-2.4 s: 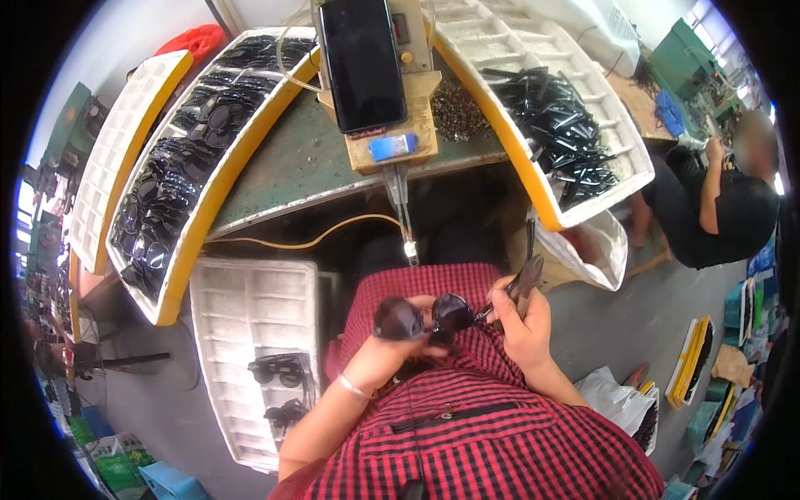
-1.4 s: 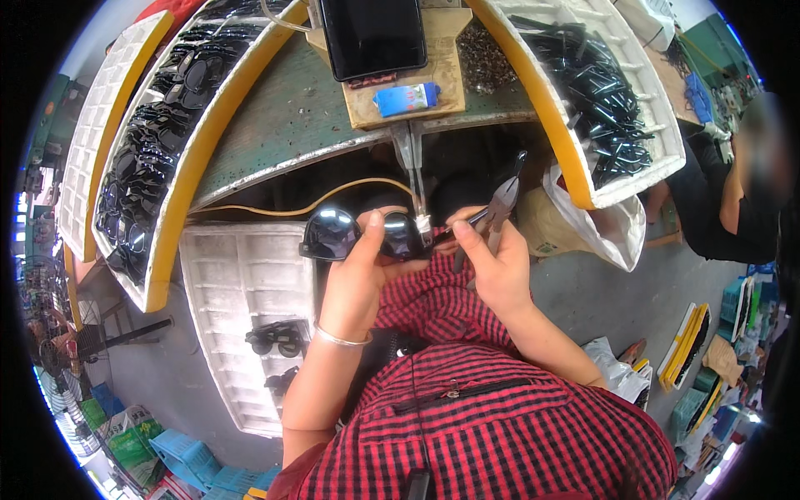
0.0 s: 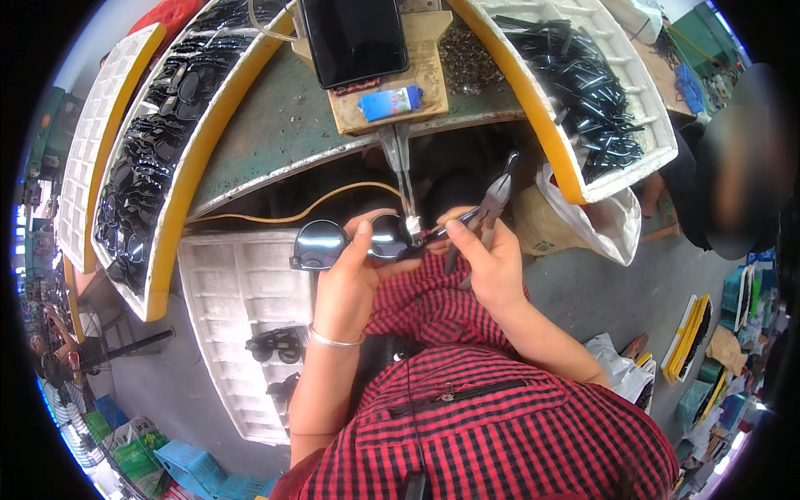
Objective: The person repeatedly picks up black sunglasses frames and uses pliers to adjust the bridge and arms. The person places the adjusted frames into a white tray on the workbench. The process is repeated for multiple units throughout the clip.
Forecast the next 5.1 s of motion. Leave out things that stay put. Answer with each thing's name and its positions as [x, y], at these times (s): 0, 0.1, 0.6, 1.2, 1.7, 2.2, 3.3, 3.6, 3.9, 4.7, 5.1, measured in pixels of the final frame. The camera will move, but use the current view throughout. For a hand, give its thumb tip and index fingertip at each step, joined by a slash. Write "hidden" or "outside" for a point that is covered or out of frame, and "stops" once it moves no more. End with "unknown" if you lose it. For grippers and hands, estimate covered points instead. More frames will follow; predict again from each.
metal cutting pliers: [491, 207] [490, 208] [484, 208] [504, 239] [609, 80] [484, 269] [480, 315] [525, 233] [500, 57] [537, 261] [531, 252]
black sunglasses frame: [355, 242] [356, 243] [356, 241] [349, 283] [326, 270] [329, 256] [342, 282] [325, 286] [354, 284] [437, 302] [442, 305]
black sunglasses temple arm: [475, 212] [474, 214] [472, 210] [491, 238] [594, 76] hidden hidden hidden hidden hidden hidden
left hand: [362, 221]/[391, 214] [362, 224]/[390, 217] [361, 224]/[387, 215] [344, 266]/[385, 252] [325, 249]/[360, 211] [346, 220]/[383, 206] [371, 263]/[400, 262] [344, 268]/[381, 264] [326, 242]/[385, 244] [404, 254]/[458, 251] [410, 259]/[463, 253]
right hand: [454, 224]/[446, 220] [453, 227]/[445, 222] [452, 221]/[443, 217] [488, 236]/[473, 239] [594, 100]/[579, 86] [504, 282]/[489, 235] [487, 351]/[461, 304] [521, 286]/[494, 241] [522, 77]/[523, 50] [517, 283]/[522, 246] [548, 246]/[511, 237]

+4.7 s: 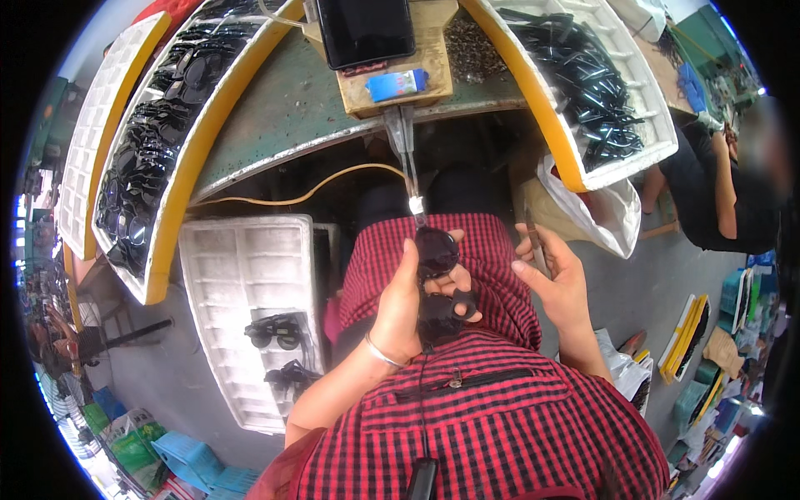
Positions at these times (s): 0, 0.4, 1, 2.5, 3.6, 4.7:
metal cutting pliers: [538, 246] [531, 238] [515, 257] [502, 251] [567, 217] [482, 273]
black sunglasses frame: [438, 285] [443, 288] [441, 284] [454, 290] [276, 91] [267, 107]
left hand: [405, 236]/[459, 235] [412, 241]/[464, 237] [409, 237]/[458, 232] [444, 254]/[476, 274] [295, 83]/[264, 93] [287, 319]/[289, 312]
right hand: [517, 267]/[522, 231] [548, 231]/[512, 222] [527, 245]/[495, 239] [509, 280]/[498, 237] [549, 231]/[562, 186] [477, 295]/[470, 265]

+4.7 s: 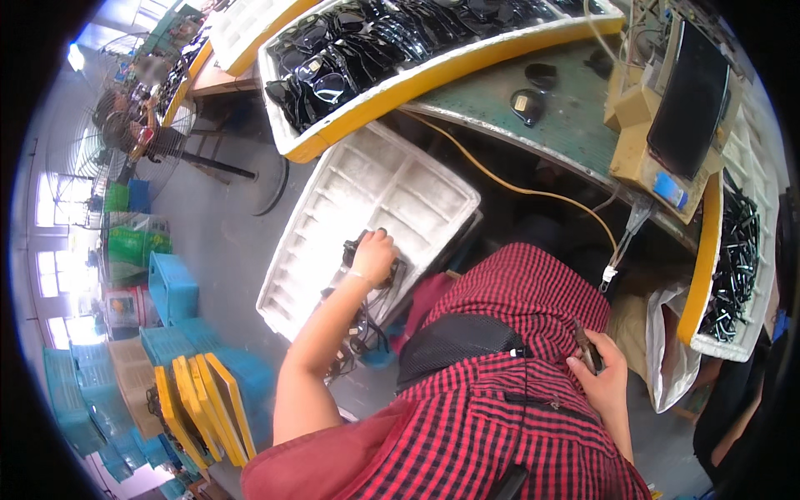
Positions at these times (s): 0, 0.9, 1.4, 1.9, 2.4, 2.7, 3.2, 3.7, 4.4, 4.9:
metal cutting pliers: [588, 349] [592, 358] [630, 309] [660, 302] [657, 310] [659, 313] [657, 314] [655, 315] [630, 341] [744, 240]
black sunglasses frame: [371, 261] [481, 310] [540, 297] [562, 245] [561, 243] [561, 245] [559, 243] [562, 244] [526, 286] [538, 230]
black sunglasses temple arm: hidden [511, 288] [605, 307] [641, 295] [642, 299] [646, 300] [646, 302] [646, 303] [630, 326] [749, 211]
left hand: [385, 260]/[392, 255] [484, 310]/[486, 302] [528, 327]/[548, 268] [575, 250]/[587, 241] [576, 247]/[590, 241] [576, 245]/[591, 239] [576, 245]/[591, 238] [575, 245]/[591, 239] [550, 287]/[564, 265] [568, 234]/[589, 205]
right hand: [572, 362]/[584, 337] [563, 358]/[587, 314] [609, 304]/[611, 306] [628, 292]/[628, 289] [628, 296]/[628, 292] [631, 297]/[630, 292] unknown

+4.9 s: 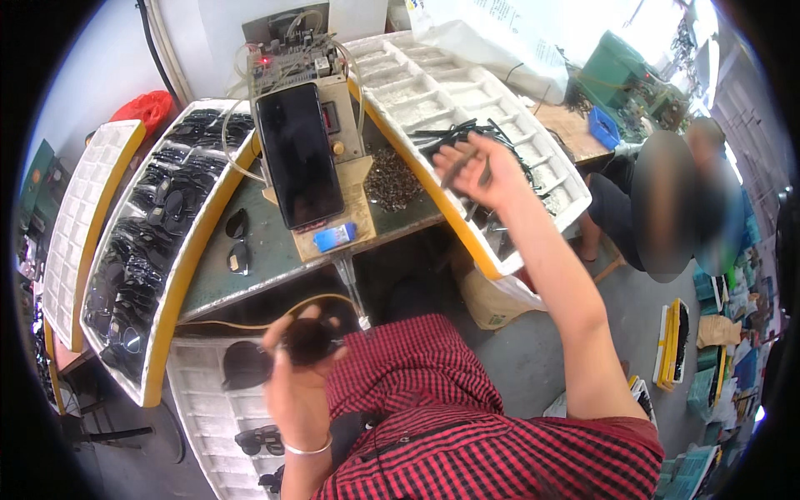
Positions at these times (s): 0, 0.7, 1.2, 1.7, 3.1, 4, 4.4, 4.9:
metal cutting pliers: [472, 162] [401, 354] [428, 181] [418, 326] [418, 342] [436, 344] [457, 155] [423, 159]
black sunglasses frame: [278, 354] [295, 348] [329, 376] [390, 377] [392, 386] [391, 390] [235, 311] [237, 232]
left hand: [277, 349]/[284, 313] [298, 339]/[314, 322] [331, 365]/[335, 348] [357, 353]/[401, 359] [363, 362]/[403, 364] [376, 373]/[402, 379] [232, 317]/[241, 310] [241, 234]/[226, 244]
right hand: [469, 134]/[459, 144] [423, 360]/[395, 334] [432, 193]/[432, 165] [412, 354]/[407, 331] [415, 366]/[408, 340] [437, 369]/[417, 346] [466, 171]/[461, 145] [428, 177]/[424, 147]

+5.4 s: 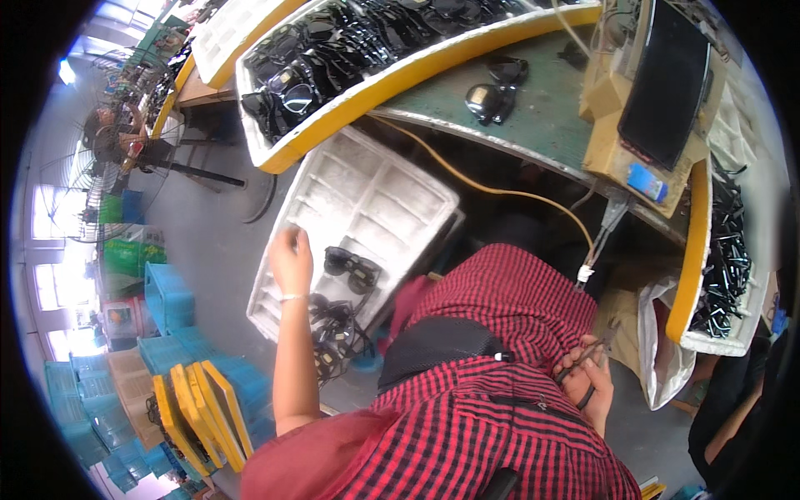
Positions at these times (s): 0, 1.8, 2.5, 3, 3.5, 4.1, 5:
metal cutting pliers: [590, 355] [621, 347] [639, 296] [641, 303] [643, 305] [639, 305] [734, 262]
black sunglasses frame: [350, 269] [536, 316] [530, 242] [524, 242] [523, 245] [523, 244] [494, 246]
black sunglasses temple arm: hidden [612, 343] [626, 287] [630, 293] [631, 294] [630, 294] [741, 221]
left hand: [304, 235]/[300, 232] [537, 315]/[550, 296] [557, 227]/[571, 244] [554, 227]/[567, 241] [554, 229]/[566, 241] [555, 232]/[567, 243] [549, 233]/[576, 236]
right hand: [589, 362]/[586, 337] [600, 342]/[598, 344] [615, 285]/[610, 283] [616, 289]/[608, 285] [618, 291]/[610, 286] [617, 290]/[611, 285] [744, 242]/[732, 234]

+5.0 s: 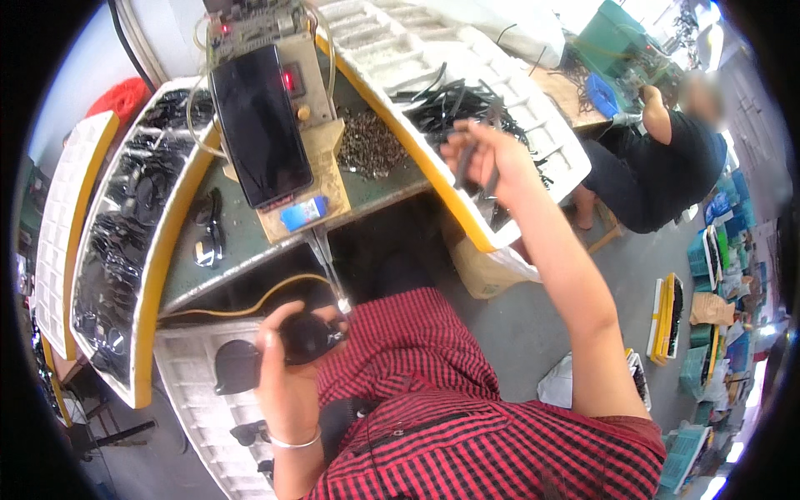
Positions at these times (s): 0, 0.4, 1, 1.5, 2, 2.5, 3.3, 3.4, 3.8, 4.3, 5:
metal cutting pliers: [482, 147] [400, 323] [417, 280] [431, 231] [397, 311] [396, 314] [408, 334] [407, 335] [416, 333] [448, 270] [426, 260]
black sunglasses frame: [275, 352] [261, 343] [258, 357] [369, 368] [378, 367] [378, 367] [383, 377] [387, 379] [387, 382] [375, 388] [209, 209]
left hand: [262, 331]/[295, 305] [276, 320]/[290, 299] [274, 340]/[289, 322] [333, 332]/[384, 332] [345, 329]/[393, 341] [344, 330]/[393, 338] [355, 338]/[401, 346] [359, 340]/[404, 349] [368, 344]/[407, 358] [353, 355]/[395, 357] [220, 204]/[194, 215]
right hand: [474, 125]/[460, 133] [414, 326]/[389, 288] [425, 323]/[405, 292] [411, 258]/[408, 233] [389, 341]/[381, 322] [388, 343]/[382, 324] [419, 343]/[404, 315] [425, 341]/[406, 315] [429, 342]/[411, 318] [447, 301]/[429, 276] [419, 288]/[413, 249]

